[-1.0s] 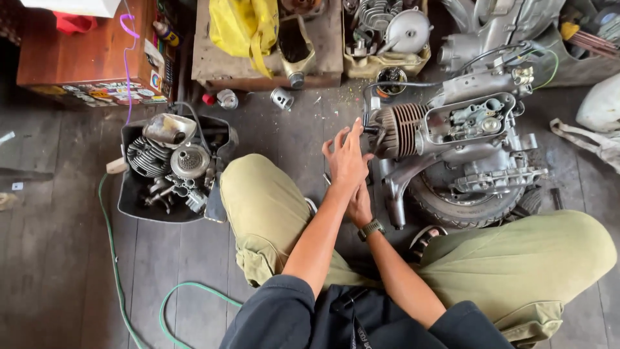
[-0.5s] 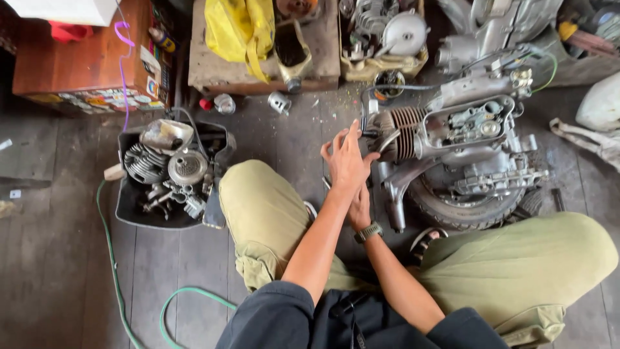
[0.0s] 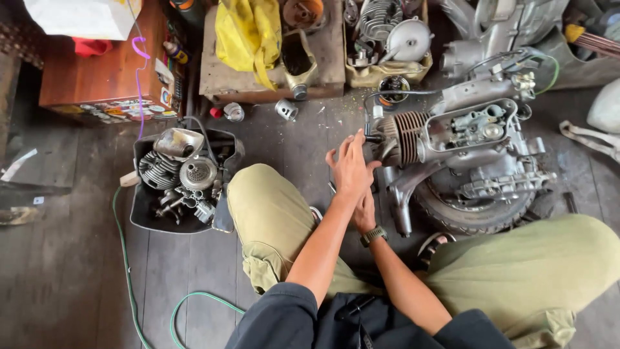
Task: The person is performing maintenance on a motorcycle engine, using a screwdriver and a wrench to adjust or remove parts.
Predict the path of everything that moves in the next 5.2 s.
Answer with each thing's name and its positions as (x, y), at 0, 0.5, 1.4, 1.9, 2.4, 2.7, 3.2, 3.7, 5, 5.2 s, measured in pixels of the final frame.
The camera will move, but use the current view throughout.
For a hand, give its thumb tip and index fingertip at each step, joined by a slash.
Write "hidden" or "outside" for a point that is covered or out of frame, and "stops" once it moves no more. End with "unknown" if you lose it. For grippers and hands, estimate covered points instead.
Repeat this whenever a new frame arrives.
red-handled metal wire brush: (378, 162) (382, 155) (411, 170) (413, 176) (407, 180) (408, 180) (393, 189) (401, 185) (386, 178) (381, 180)
left hand: (382, 164)/(359, 131) (385, 159)/(359, 131) (357, 153)/(351, 133) (360, 150)/(352, 135) (360, 149)/(352, 135) (359, 150)/(352, 135) (359, 150)/(352, 135) (364, 154)/(353, 134) (353, 158)/(352, 137) (353, 159)/(354, 138)
right hand: (363, 183)/(361, 182) (371, 177)/(363, 181) (408, 194)/(414, 197) (414, 201)/(420, 201) (407, 206)/(411, 212) (411, 204)/(413, 208) (392, 215)/(398, 221) (398, 212)/(405, 217) (384, 197)/(390, 203) (378, 198)/(385, 203)

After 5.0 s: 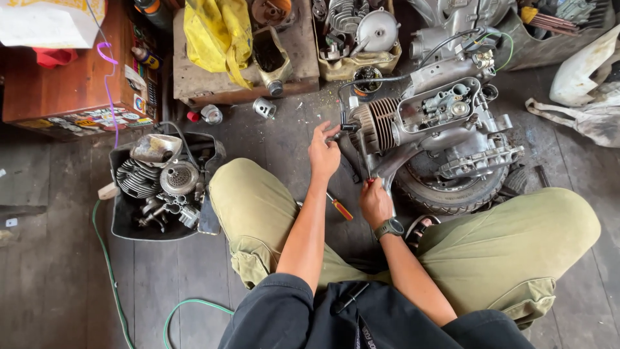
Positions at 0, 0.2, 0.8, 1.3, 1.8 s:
right hand: (365, 182)/(371, 188) (359, 184)/(366, 189) (355, 186)/(364, 189) stops

